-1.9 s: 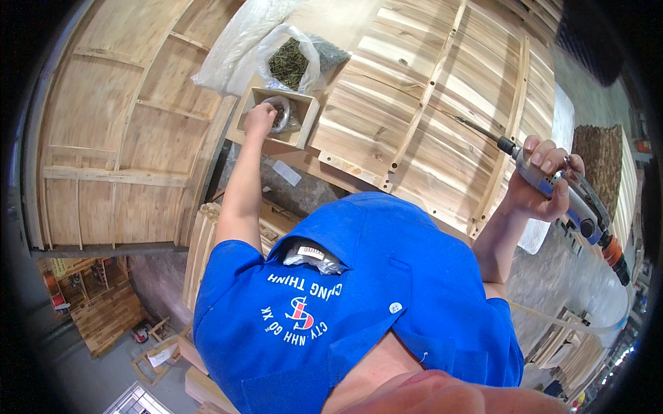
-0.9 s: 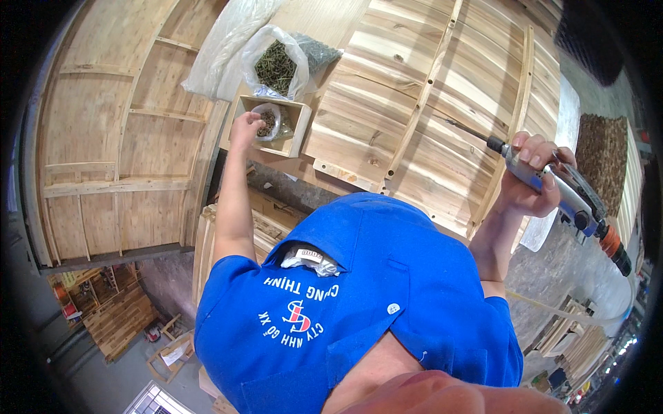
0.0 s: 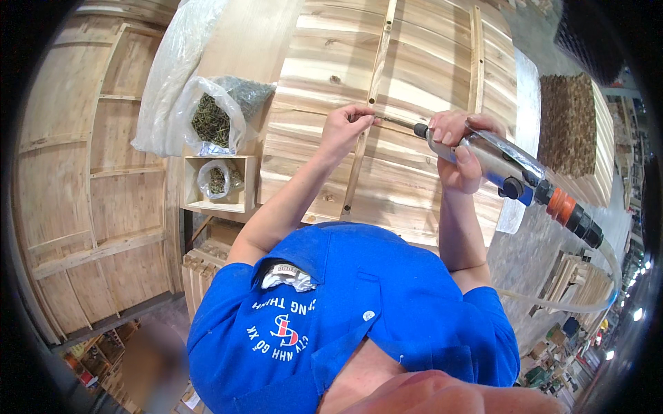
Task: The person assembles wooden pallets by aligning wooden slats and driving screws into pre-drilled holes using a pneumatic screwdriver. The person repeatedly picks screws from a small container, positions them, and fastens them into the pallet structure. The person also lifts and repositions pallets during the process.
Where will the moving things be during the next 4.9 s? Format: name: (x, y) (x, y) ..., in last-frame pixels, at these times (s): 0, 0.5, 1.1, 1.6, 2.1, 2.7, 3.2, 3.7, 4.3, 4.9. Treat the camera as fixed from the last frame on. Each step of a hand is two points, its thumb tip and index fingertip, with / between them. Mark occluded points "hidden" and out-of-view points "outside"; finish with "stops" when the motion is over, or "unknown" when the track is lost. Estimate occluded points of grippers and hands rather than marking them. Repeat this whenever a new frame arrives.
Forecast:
silver pneumatic screwdriver with orange collar and air hose: (497, 166) (459, 112) (403, 64) (400, 69) (443, 108) (452, 285) (442, 286) (473, 280) (490, 257) (506, 206)
handful of brass-colored screws: hidden hidden (349, 122) (334, 152) (311, 169) (308, 196) (302, 199) hidden hidden hidden
left hand: (372, 116)/(375, 112) (374, 111)/(379, 104) (355, 112)/(358, 103) (336, 139)/(340, 135) (315, 149)/(317, 152) (299, 160)/(308, 173) (294, 173)/(303, 173) (222, 176)/(219, 173) (213, 174)/(214, 171) (344, 106)/(345, 104)
right hand: (460, 153)/(477, 114) (415, 97)/(426, 71) (371, 71)/(374, 60) (367, 78)/(372, 67) (385, 106)/(394, 73) (408, 278)/(426, 232) (403, 276)/(425, 236) (446, 272)/(474, 228) (460, 247)/(487, 203) (466, 191)/(490, 143)

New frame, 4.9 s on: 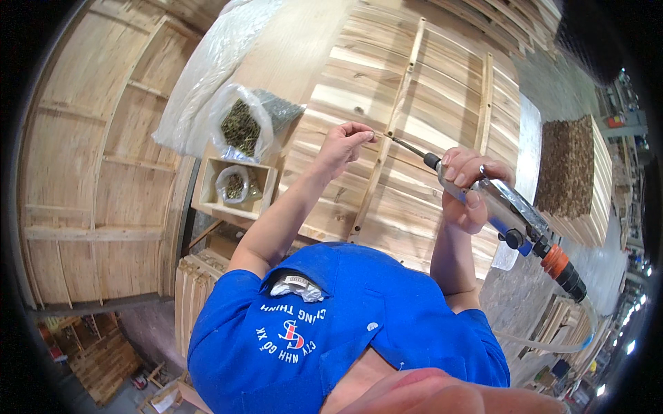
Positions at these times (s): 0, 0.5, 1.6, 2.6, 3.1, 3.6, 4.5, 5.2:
silver pneumatic screwdriver with orange collar and air hose: (502, 212) (504, 174) (450, 25) (434, 27) (483, 84) (496, 141) (509, 179) (516, 176)
handful of brass-colored screws: hidden hidden hidden (380, 91) (372, 98) (372, 108) (373, 103) (378, 124)
left hand: (367, 134)/(368, 133) (390, 125)/(392, 123) (409, 75)/(411, 67) (386, 78)/(389, 76) (372, 82)/(373, 81) (373, 91)/(373, 88) (374, 81)/(381, 77) (387, 104)/(390, 99)
right hand: (471, 200)/(491, 163) (477, 162)/(493, 136) (427, 27)/(429, 23) (414, 30)/(417, 31) (451, 68)/(460, 51) (467, 126)/(480, 97) (479, 158)/(499, 128) (492, 154)/(513, 127)

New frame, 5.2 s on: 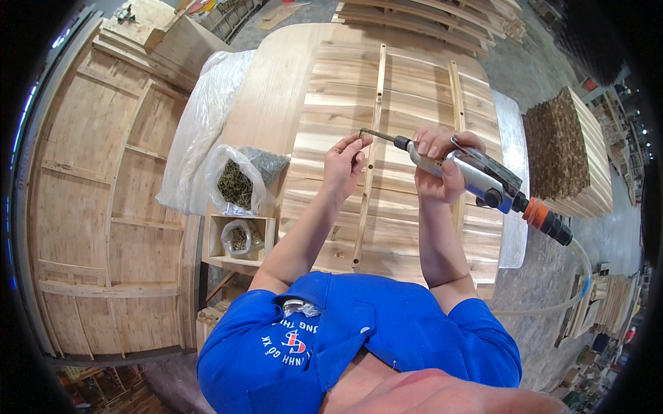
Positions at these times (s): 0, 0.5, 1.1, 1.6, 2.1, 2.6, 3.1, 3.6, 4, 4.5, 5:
silver pneumatic screwdriver with orange collar and air hose: (477, 180) (470, 172) (456, 162) (442, 114) (403, 11) (387, 26) (384, 35) (387, 39) (384, 41) (387, 14) (429, 140)
handful of brass-colored screws: (354, 160) (352, 163) hidden hidden hidden hidden (350, 58) (357, 67) (365, 70) (354, 78) (343, 118)
left hand: (359, 140)/(361, 135) (357, 143)/(358, 137) (359, 142)/(361, 135) (368, 125)/(371, 119) (384, 53)/(387, 45) (382, 51)/(386, 43) (348, 53)/(350, 51) (358, 60)/(356, 57) (364, 60)/(368, 60) (357, 67)/(359, 66) (320, 159)/(325, 154)
right hand: (448, 167)/(463, 134) (436, 164)/(448, 132) (420, 156)/(430, 128) (408, 105)/(416, 87) (388, 10)/(389, 7) (381, 13)/(384, 12) (376, 14)/(379, 12) (375, 15)/(378, 13) (374, 16)/(376, 14) (380, 1)/outside (397, 183)/(381, 162)

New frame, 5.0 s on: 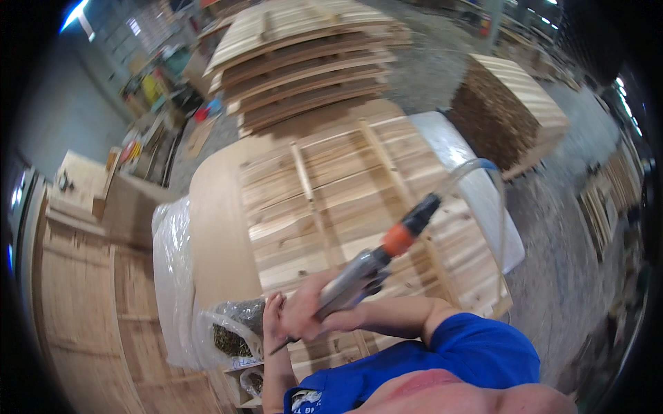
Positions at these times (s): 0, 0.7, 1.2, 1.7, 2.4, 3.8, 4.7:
silver pneumatic screwdriver with orange collar and air hose: (354, 277) outside outside outside (533, 411) (563, 296) (508, 224)
handful of brass-colored screws: (283, 252) (312, 385) (326, 413) hidden hidden hidden hidden
left hand: (285, 296)/(287, 288) (295, 375)/(304, 375) (311, 403)/(317, 398) (278, 383)/(278, 381) (258, 378)/(255, 378) (433, 275)/(432, 268) (429, 249)/(429, 243)
right hand: (344, 340)/(321, 327) outside outside outside (519, 412)/(538, 393) (539, 308)/(541, 282) (482, 235)/(477, 211)

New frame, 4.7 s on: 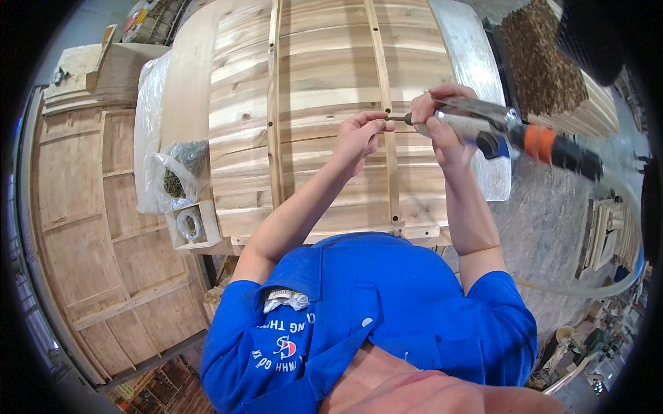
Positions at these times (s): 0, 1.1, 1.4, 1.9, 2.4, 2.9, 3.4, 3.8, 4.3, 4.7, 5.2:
silver pneumatic screwdriver with orange collar and air hose: (479, 126) (415, 71) (429, 144) (400, 259) (321, 287) (292, 372) (286, 389) (331, 390) (428, 387) (490, 353) (513, 271)
handful of brass-colored screws: hidden hidden (337, 187) (316, 193) (253, 216) hidden hidden hidden hidden hidden hidden
left hand: (381, 122)/(386, 116) (352, 169)/(350, 165) (342, 173)/(344, 165) (316, 171)/(321, 167) (240, 189)/(250, 190) (185, 218)/(184, 212) (192, 220)/(190, 221) (189, 218)/(186, 222) (233, 178)/(232, 170) (349, 138)/(354, 128) (370, 123)/(375, 114)
right hand: (429, 118)/(435, 85) (386, 82)/(390, 66) (379, 149)/(389, 118) (349, 261)/(359, 229) (260, 290)/(259, 259) (247, 343)/(241, 351) (244, 361)/(244, 367) (289, 360)/(288, 372) (381, 361)/(404, 368) (450, 339)/(481, 316) (471, 248)/(500, 226)

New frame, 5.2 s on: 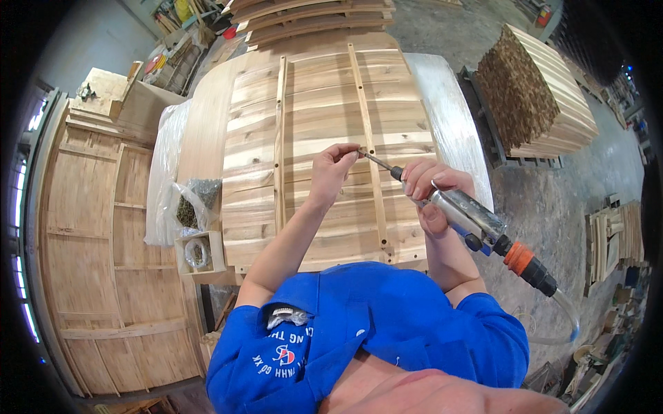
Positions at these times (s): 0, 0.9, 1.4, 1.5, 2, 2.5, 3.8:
silver pneumatic screwdriver with orange collar and air hose: (466, 217) (377, 44) (352, 51) (352, 51) (356, 49) stops
left hand: (354, 154)/(358, 147) (364, 97)/(363, 86) (358, 113)/(359, 109) (356, 120)/(358, 118) (339, 170)/(340, 172) (345, 174)/(346, 174) (345, 178)/(345, 178)
right hand: (425, 206)/(439, 180) (357, 53)/(360, 46) (344, 60)/(347, 56) (344, 62)/(348, 57) (347, 59)/(350, 57) (349, 54)/(349, 51) (350, 58)/(351, 56)

